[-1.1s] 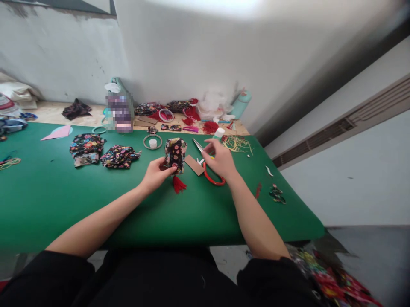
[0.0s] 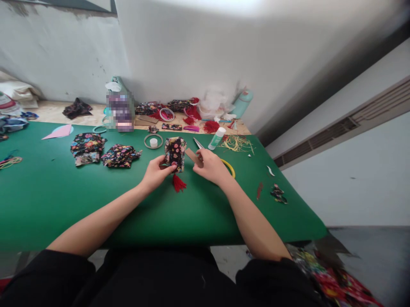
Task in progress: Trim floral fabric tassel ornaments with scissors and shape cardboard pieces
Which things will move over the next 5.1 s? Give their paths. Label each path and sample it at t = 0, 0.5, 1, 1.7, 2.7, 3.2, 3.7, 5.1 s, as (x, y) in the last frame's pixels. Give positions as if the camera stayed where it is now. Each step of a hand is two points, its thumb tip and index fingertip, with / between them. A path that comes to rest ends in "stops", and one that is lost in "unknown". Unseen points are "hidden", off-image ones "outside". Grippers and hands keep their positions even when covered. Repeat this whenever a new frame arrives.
floral fabric ornament with red tassel: (175, 154) (175, 155) (176, 155) (179, 159) (182, 166) (181, 158) (180, 168) (171, 158)
brown cardboard strip: (193, 156) (225, 156) (229, 159) stops
right hand: (197, 164)/(195, 156) (226, 164)/(228, 161) (233, 165)/(231, 164) (192, 151)/(185, 157) (192, 159)/(197, 160) (215, 171)/(219, 162) (212, 170)/(217, 164) (206, 162)/(213, 169)

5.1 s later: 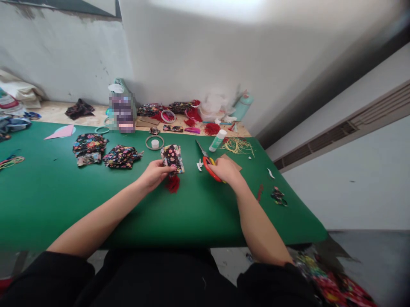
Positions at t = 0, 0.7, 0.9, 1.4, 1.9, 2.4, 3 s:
floral fabric ornament with red tassel: (172, 159) (170, 151) (171, 147) (176, 138) (176, 142) stops
scissors with red and yellow handles: (208, 161) (209, 153) (210, 168) (201, 181) (194, 182) (193, 180) (194, 184)
left hand: (178, 169)/(175, 162) (176, 157)/(172, 154) (177, 155)/(173, 150) (185, 147)/(178, 143) (182, 150)/(176, 146) stops
right hand: (207, 164)/(213, 171) (208, 157)/(206, 166) (220, 169)/(202, 181) (204, 178)/(193, 194) (198, 183)/(189, 199) (199, 182)/(188, 197) (197, 186)/(189, 201)

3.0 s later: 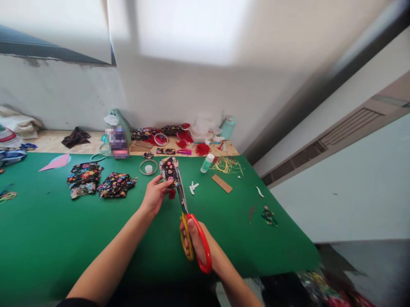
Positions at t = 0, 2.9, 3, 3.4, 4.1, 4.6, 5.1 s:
floral fabric ornament with red tassel: (169, 171) (170, 178) (171, 178) (171, 179) (173, 181) (173, 181) (177, 183)
scissors with red and yellow handles: (185, 215) (185, 208) (185, 207) (184, 208) (185, 205) (185, 205) hidden
left hand: (175, 180)/(170, 177) (176, 189)/(173, 183) (176, 189)/(173, 184) (176, 189)/(174, 185) (177, 191)/(176, 187) (177, 191)/(176, 187) (179, 194)/(178, 191)
right hand: (188, 217)/(183, 231) (181, 219)/(178, 222) (180, 218)/(178, 222) (174, 213)/(181, 222) (180, 214)/(179, 218) (178, 212)/(181, 220) unknown

